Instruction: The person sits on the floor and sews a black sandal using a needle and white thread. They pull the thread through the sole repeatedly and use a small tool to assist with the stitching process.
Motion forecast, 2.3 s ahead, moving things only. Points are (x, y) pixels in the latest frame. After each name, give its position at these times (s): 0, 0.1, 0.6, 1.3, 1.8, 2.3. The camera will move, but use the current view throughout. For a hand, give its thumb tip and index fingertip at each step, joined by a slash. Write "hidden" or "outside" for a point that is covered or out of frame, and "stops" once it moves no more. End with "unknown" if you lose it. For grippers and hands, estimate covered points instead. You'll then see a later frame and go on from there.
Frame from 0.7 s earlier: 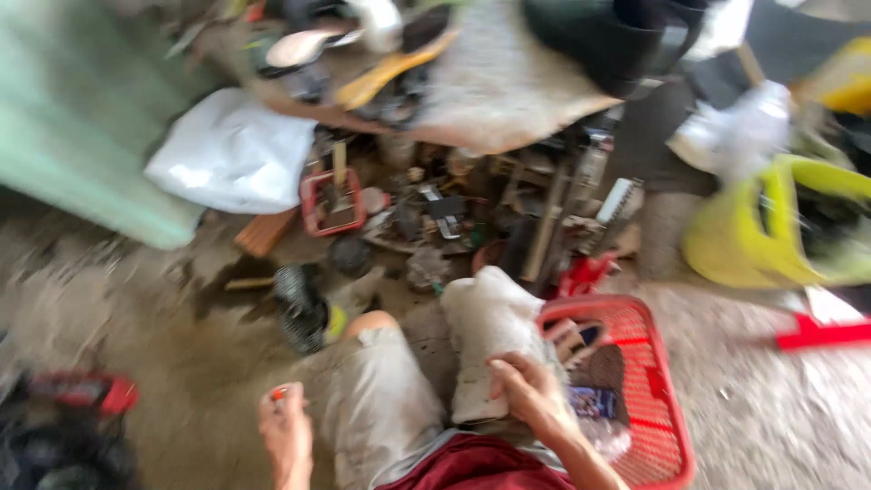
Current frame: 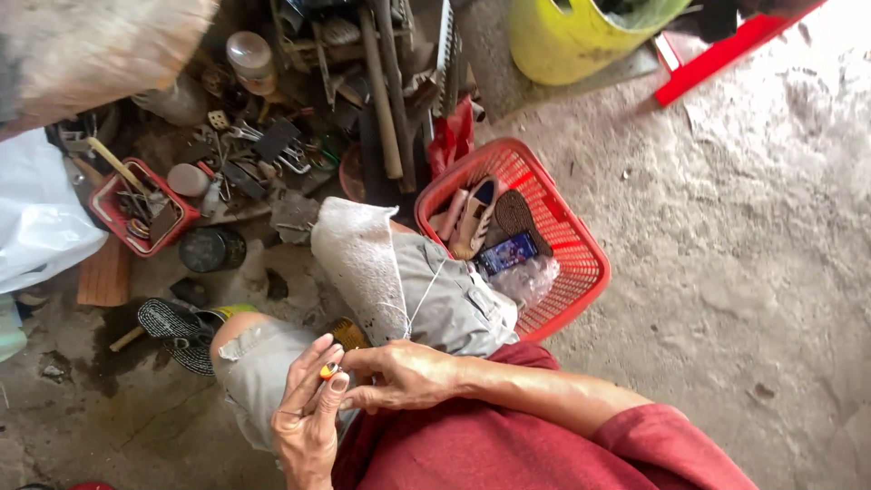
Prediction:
small lighter with orange top: (329, 373) (332, 374) (349, 358) (334, 397) (338, 382) (162, 278)
wooden-handled stitching awl: hidden hidden hidden (324, 438) (328, 427) (199, 362)
small white rag: (502, 310) (502, 310) (502, 310) (502, 310) (475, 292) (495, 301)
left hand: (339, 379)/(335, 354) (339, 379)/(341, 356) (342, 378)/(355, 362) (321, 397)/(316, 393) (323, 381)/(320, 384) (147, 269)/(146, 252)
right hand: (348, 405)/(329, 374) (346, 400)/(335, 385) (361, 372)/(355, 354) (439, 324)/(435, 319) (488, 296)/(491, 311) (498, 290)/(495, 292)

